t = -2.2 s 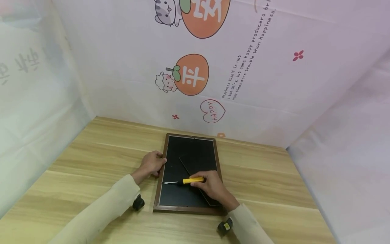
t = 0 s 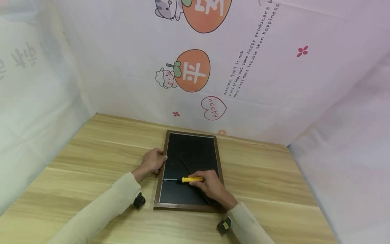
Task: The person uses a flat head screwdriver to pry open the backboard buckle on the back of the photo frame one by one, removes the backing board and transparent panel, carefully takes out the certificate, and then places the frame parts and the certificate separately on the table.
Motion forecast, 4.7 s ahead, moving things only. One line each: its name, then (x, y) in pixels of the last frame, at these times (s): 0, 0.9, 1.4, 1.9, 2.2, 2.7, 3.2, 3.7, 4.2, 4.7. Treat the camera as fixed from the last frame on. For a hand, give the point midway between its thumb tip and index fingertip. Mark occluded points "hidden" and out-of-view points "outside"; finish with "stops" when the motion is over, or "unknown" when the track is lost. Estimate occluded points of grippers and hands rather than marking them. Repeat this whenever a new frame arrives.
yellow-handled flat head screwdriver: (184, 180) (183, 176) (174, 172) (172, 171) (175, 173) (173, 173) (170, 170) (166, 169) (182, 166) (190, 170)
right hand: (192, 181) (189, 175) (177, 172) (173, 172) (178, 173) (176, 174) (171, 173) (166, 173) (184, 167) (197, 169)

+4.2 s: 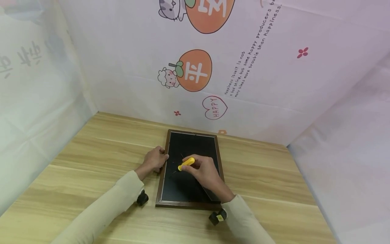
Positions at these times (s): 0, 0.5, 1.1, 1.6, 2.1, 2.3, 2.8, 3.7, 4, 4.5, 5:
yellow-handled flat head screwdriver: (184, 165) (192, 168) (194, 170) (193, 169) (194, 157) (194, 155) (196, 152) (190, 145) stops
right hand: (186, 166) (198, 168) (202, 171) (202, 170) (203, 159) (202, 155) (206, 153) (199, 146) (198, 145) stops

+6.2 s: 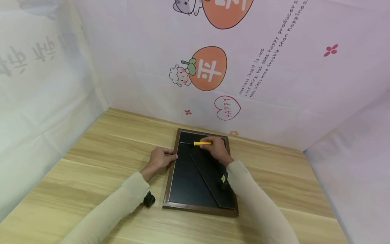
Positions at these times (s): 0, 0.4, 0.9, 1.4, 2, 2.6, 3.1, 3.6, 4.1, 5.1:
yellow-handled flat head screwdriver: (196, 143) (195, 140) (191, 135) (187, 132) (190, 133) (198, 143) (202, 151) (204, 152) (215, 151) (244, 159)
right hand: (204, 143) (204, 138) (198, 132) (189, 131) (193, 132) (207, 142) (211, 152) (213, 155) (224, 155) (253, 166)

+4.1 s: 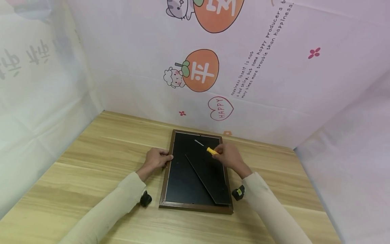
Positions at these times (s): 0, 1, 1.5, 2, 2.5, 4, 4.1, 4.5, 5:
yellow-handled flat head screwdriver: (209, 150) (237, 157) (257, 172) (272, 180) (281, 184) stops
left hand: (175, 155) (175, 155) (175, 155) (175, 156) (175, 156) (174, 155) (175, 154) (174, 148) (174, 140)
right hand: (218, 154) (245, 164) (265, 179) (278, 188) (287, 192) (278, 185) (274, 186) (254, 184) (235, 178)

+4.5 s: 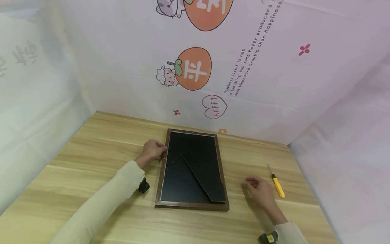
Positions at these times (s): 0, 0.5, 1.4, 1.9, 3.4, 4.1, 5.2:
brown wooden photo frame with black backing: (192, 167) (192, 167) (192, 167) (190, 168) (188, 173) stops
left hand: (169, 147) (169, 140) (173, 130) (168, 132) (150, 145) (146, 152) (147, 148)
right hand: (249, 181) (230, 176) (224, 169) (221, 166) (216, 159) (214, 155) (235, 160)

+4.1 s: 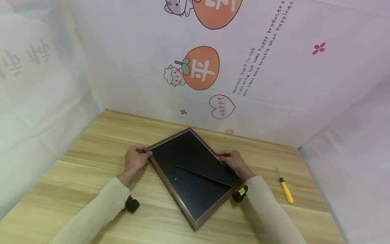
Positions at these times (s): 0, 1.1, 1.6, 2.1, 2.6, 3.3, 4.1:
left hand: (152, 151) (153, 147) (158, 144) (157, 144) (154, 150) (153, 159) (151, 169)
right hand: (221, 156) (242, 162) (250, 171) (248, 172) (245, 165) (239, 156) (233, 152)

